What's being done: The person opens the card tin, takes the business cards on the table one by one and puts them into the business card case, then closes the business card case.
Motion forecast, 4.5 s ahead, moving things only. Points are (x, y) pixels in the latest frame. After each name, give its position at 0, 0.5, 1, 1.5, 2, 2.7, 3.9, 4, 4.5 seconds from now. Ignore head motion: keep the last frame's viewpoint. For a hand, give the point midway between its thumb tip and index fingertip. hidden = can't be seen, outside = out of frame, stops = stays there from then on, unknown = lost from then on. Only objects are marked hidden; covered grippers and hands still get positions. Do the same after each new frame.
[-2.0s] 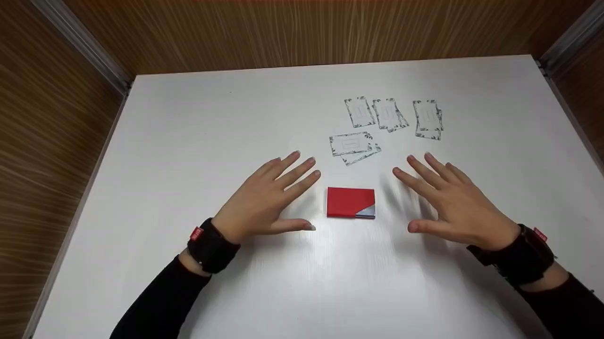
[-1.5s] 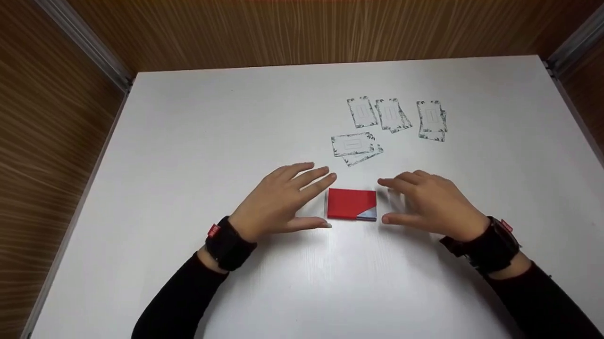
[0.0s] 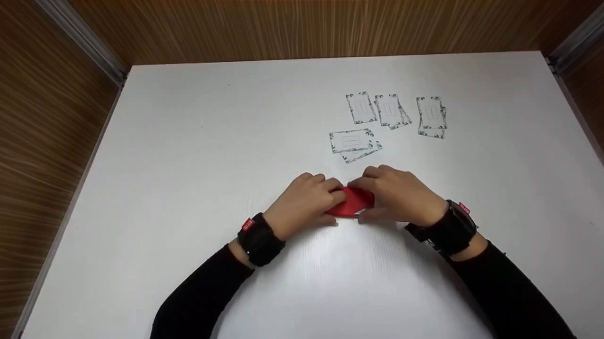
left hand: (344, 209) (338, 202) (340, 204) (339, 202) (342, 191) (341, 196) (339, 207) (338, 209) (339, 212)

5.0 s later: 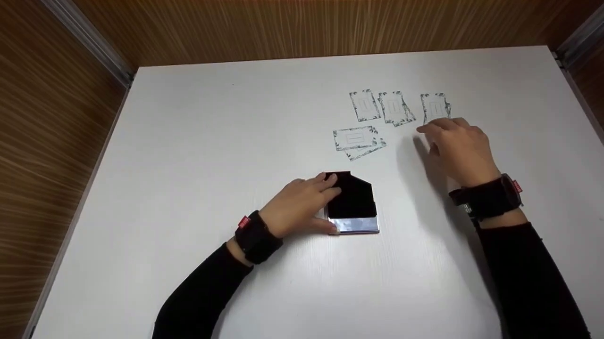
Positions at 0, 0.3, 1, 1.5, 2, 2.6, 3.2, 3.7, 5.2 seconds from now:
white floral-bordered business card: (435, 107) (435, 109) (435, 109) (432, 124) (426, 138) (425, 138) (431, 122) (427, 124) (426, 127)
white floral-bordered business card: hidden (432, 126) (433, 125) (427, 144) (424, 145) stops
right hand: (432, 135) (442, 135) (439, 137) (436, 139) (432, 149) (436, 136) (454, 118) (452, 120) (441, 125)

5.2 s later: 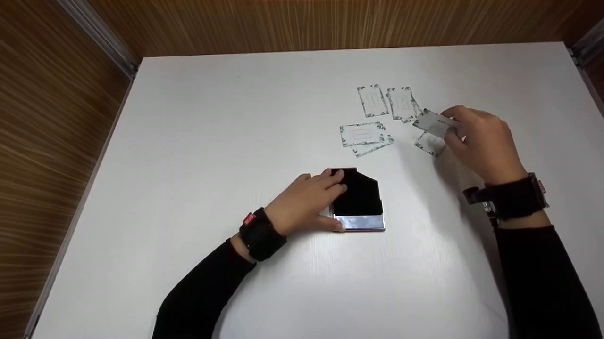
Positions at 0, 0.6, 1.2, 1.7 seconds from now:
white floral-bordered business card: (436, 124) (425, 132) (413, 140) (409, 142)
right hand: (452, 122) (441, 129) (427, 134) (423, 136)

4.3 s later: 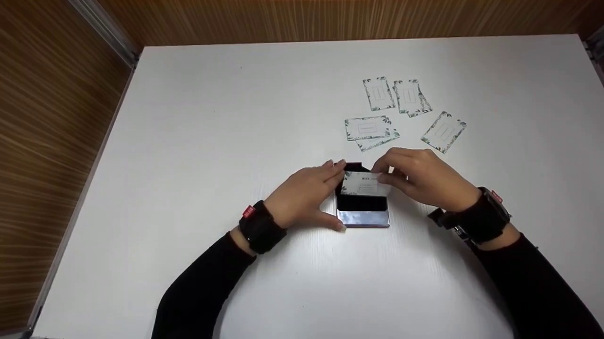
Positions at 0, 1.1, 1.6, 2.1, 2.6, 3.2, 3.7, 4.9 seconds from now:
white floral-bordered business card: (365, 184) (361, 194) (362, 199) (362, 202) stops
right hand: (381, 176) (375, 184) (375, 192) (375, 198) (377, 200) (377, 198) (376, 202) (377, 207)

